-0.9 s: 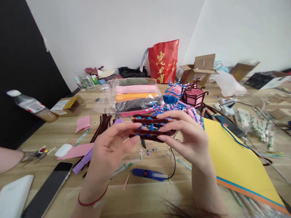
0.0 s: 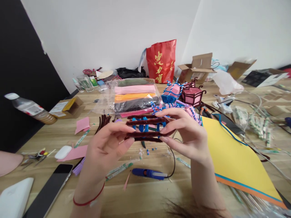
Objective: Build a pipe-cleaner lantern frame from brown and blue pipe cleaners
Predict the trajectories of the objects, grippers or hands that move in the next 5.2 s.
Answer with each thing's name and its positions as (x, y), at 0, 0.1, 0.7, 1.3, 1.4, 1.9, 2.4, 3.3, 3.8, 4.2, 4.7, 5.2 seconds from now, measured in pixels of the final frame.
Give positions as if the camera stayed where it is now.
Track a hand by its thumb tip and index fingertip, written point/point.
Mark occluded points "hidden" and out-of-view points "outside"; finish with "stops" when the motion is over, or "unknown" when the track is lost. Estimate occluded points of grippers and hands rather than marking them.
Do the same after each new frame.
brown and blue pipe-cleaner frame: (149, 128) (149, 129) (146, 129) (141, 122) (141, 122) (135, 120) (139, 120) (140, 119) (140, 120) stops
blue hot glue gun: (149, 174) (149, 174) (149, 174) (149, 174) (149, 174) (136, 173) (195, 140) (171, 134) stops
left hand: (138, 138)/(132, 132) (136, 140)/(130, 133) (135, 137)/(128, 140) (125, 129)/(120, 129) (126, 129)/(120, 129) (120, 127)/(115, 129) (128, 131)/(120, 134) (131, 135)/(124, 135) (133, 135)/(125, 135) stops
right hand: (160, 138)/(161, 136) (160, 138)/(161, 137) (160, 138)/(159, 134) (163, 142)/(154, 130) (166, 170)/(148, 150) (153, 180)/(144, 166) (199, 140)/(200, 128) (173, 133)/(181, 124) stops

